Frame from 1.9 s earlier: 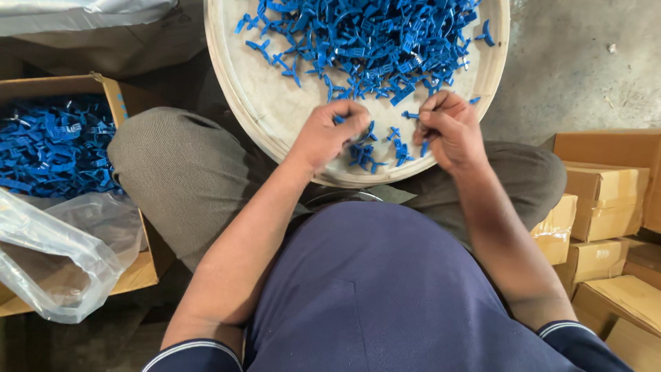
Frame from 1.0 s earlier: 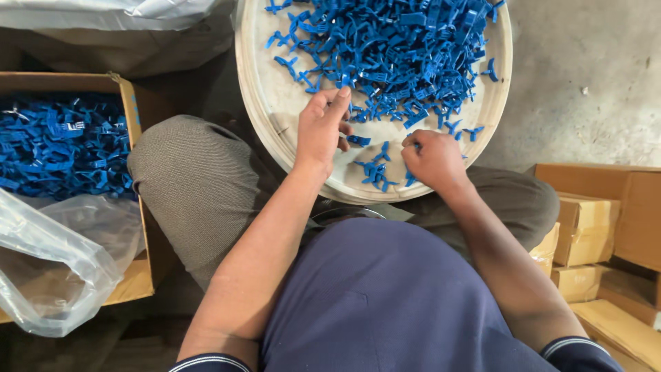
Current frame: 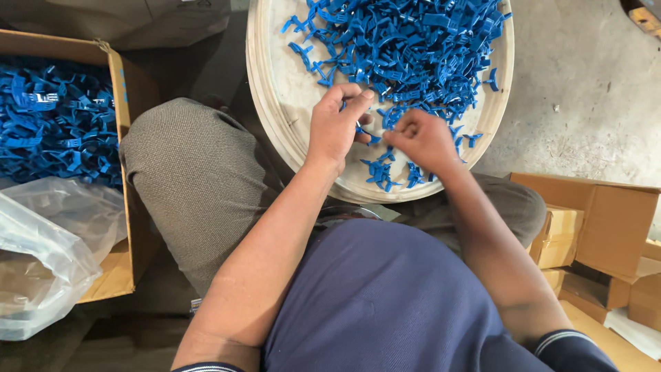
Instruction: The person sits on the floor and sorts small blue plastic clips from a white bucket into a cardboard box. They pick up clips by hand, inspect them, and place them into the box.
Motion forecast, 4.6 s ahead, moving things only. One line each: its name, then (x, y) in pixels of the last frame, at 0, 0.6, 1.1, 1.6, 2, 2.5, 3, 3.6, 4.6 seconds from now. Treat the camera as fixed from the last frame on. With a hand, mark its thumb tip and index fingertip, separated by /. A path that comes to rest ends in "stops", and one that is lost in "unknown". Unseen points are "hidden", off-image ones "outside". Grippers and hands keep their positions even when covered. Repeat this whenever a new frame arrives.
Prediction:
first handful of blue plastic clips: (362, 129) (360, 132) (368, 138) (364, 125) (364, 120) (358, 110) (342, 103) (358, 125) hidden
left hand: (370, 92)/(366, 93) (362, 97)/(364, 98) (378, 99)/(384, 109) (363, 90)/(373, 97) (358, 82)/(373, 94) (383, 116)/(377, 101) (364, 97)/(358, 86) (355, 88)/(361, 99) unknown
right hand: (389, 136)/(402, 131) (386, 133)/(397, 115) (397, 143)/(400, 125) (395, 140)/(395, 132) (399, 134)/(402, 124) (366, 137)/(389, 107) (406, 144)/(415, 138) (379, 143)/(382, 130) (433, 135)/(433, 126)

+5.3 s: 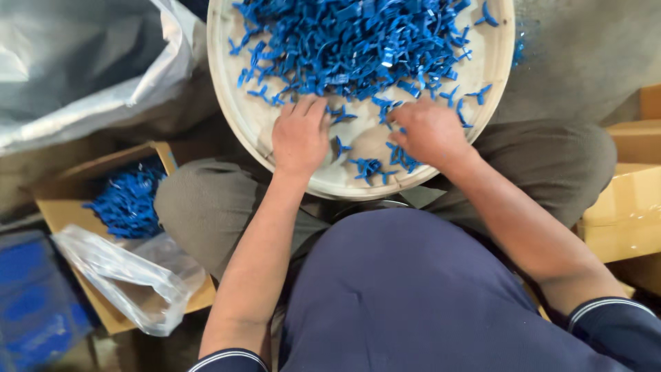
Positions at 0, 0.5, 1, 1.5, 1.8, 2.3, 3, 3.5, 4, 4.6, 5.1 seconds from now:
second handful of blue plastic clips: hidden hidden hidden hidden hidden (305, 153) (295, 132) (287, 115) (326, 134) (326, 159) (336, 162)
left hand: (326, 120)/(324, 102) (327, 154)/(328, 143) (373, 116)/(376, 105) (355, 172)/(343, 150) (280, 117)/(262, 96) (307, 159)/(296, 147) (276, 124)/(272, 112) (299, 125)/(293, 94) (338, 143)/(335, 120) (328, 156)/(331, 142) (325, 171)/(336, 161)
right hand: (390, 136)/(392, 121) (389, 138)/(392, 129) (397, 118)/(402, 119) (376, 116)/(377, 112) (361, 120)/(368, 116) (376, 117)/(380, 116) (302, 121)/(298, 113) (332, 109)/(335, 103) (345, 137)/(345, 141) (342, 163)/(350, 160) (356, 144)/(355, 160)

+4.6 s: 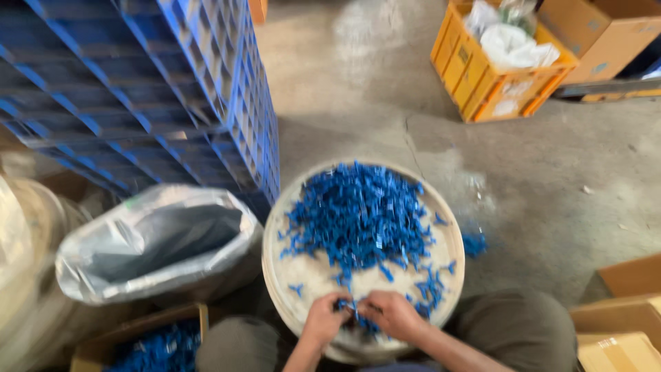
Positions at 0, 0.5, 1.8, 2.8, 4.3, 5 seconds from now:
second handful of blue plastic clips: (347, 306) (357, 304) (321, 290) (307, 298) (277, 277) (310, 281)
left hand: (349, 305)/(351, 293) (348, 311)/(357, 303) (303, 269)/(321, 271) (298, 269)/(298, 269) (283, 261)/(283, 262) (296, 262)/(295, 269)
right hand: (361, 307)/(367, 306) (371, 290)/(371, 303) (336, 286)/(333, 274) (372, 273)/(371, 267) (339, 278)/(339, 272) (327, 292)/(328, 285)

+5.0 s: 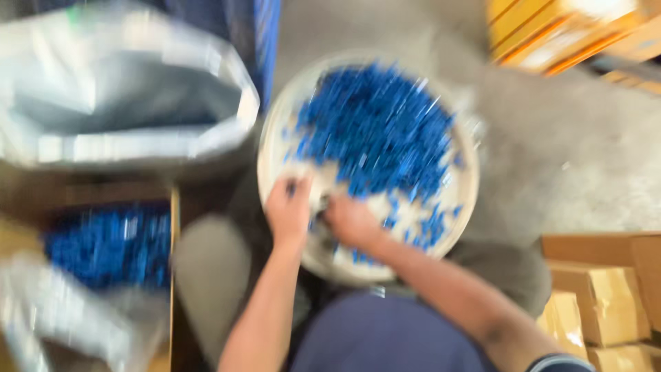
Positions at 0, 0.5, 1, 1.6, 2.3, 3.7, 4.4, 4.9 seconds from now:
second handful of blue plastic clips: (320, 201) (345, 210) (315, 212) (315, 196) (326, 213) (317, 207) (312, 191) (311, 187)
left hand: (310, 177)/(306, 183) (342, 196)/(344, 204) (316, 191)/(315, 188) (328, 183)/(325, 188) (329, 184)/(331, 189) (318, 179)/(320, 181) (329, 183)/(324, 184) (329, 183)/(324, 183)
right hand: (331, 216)/(332, 209) (352, 209)/(353, 210) (360, 234)/(361, 226) (353, 210)/(356, 210) (358, 218)/(359, 205) (355, 205)/(342, 188) (375, 211)/(371, 201) (346, 213)/(349, 189)

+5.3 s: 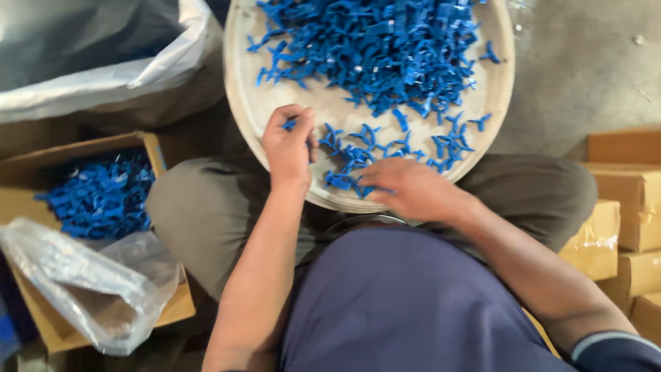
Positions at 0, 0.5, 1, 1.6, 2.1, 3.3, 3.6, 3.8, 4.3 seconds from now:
left hand: (311, 112)/(304, 111) (310, 110)/(306, 112) (310, 110)/(306, 111) (299, 109)/(298, 112) (290, 107)/(290, 111) (290, 101)/(290, 105) (291, 102)/(292, 105) (283, 100)/(291, 105) (266, 102)/(285, 102)
right hand: (370, 196)/(362, 180) (381, 118)/(372, 112) (389, 143)/(378, 134) (359, 132)/(357, 110) (351, 116)/(344, 104) (330, 114)/(328, 101) (318, 117)/(312, 106) (328, 113)/(324, 100) (318, 110)/(316, 99)

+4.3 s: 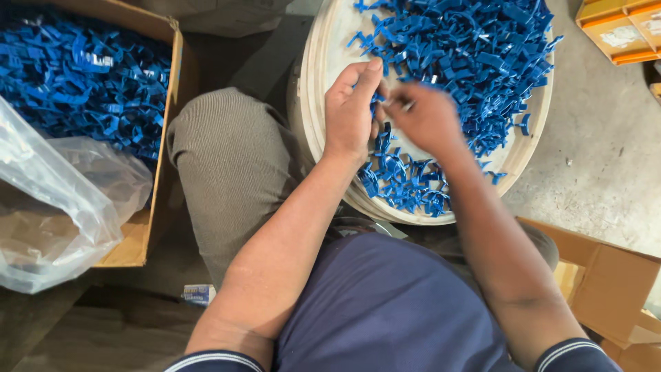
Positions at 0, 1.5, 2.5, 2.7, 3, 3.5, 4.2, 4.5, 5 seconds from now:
second handful of blue plastic clips: (376, 100) outside hidden hidden hidden hidden hidden hidden hidden
left hand: (375, 64)/(384, 74) outside (387, 153)/(387, 123) (399, 154)/(403, 116) (379, 150)/(385, 119) (432, 148)/(436, 121) outside (387, 108)/(385, 60) (396, 159)/(399, 125)
right hand: (390, 99)/(393, 88) (469, 188)/(471, 185) (429, 181)/(431, 185) (438, 172)/(437, 173) (444, 176)/(438, 169) (439, 169)/(443, 162) (458, 168)/(459, 159) (457, 164)/(469, 154) (453, 162)/(491, 137)

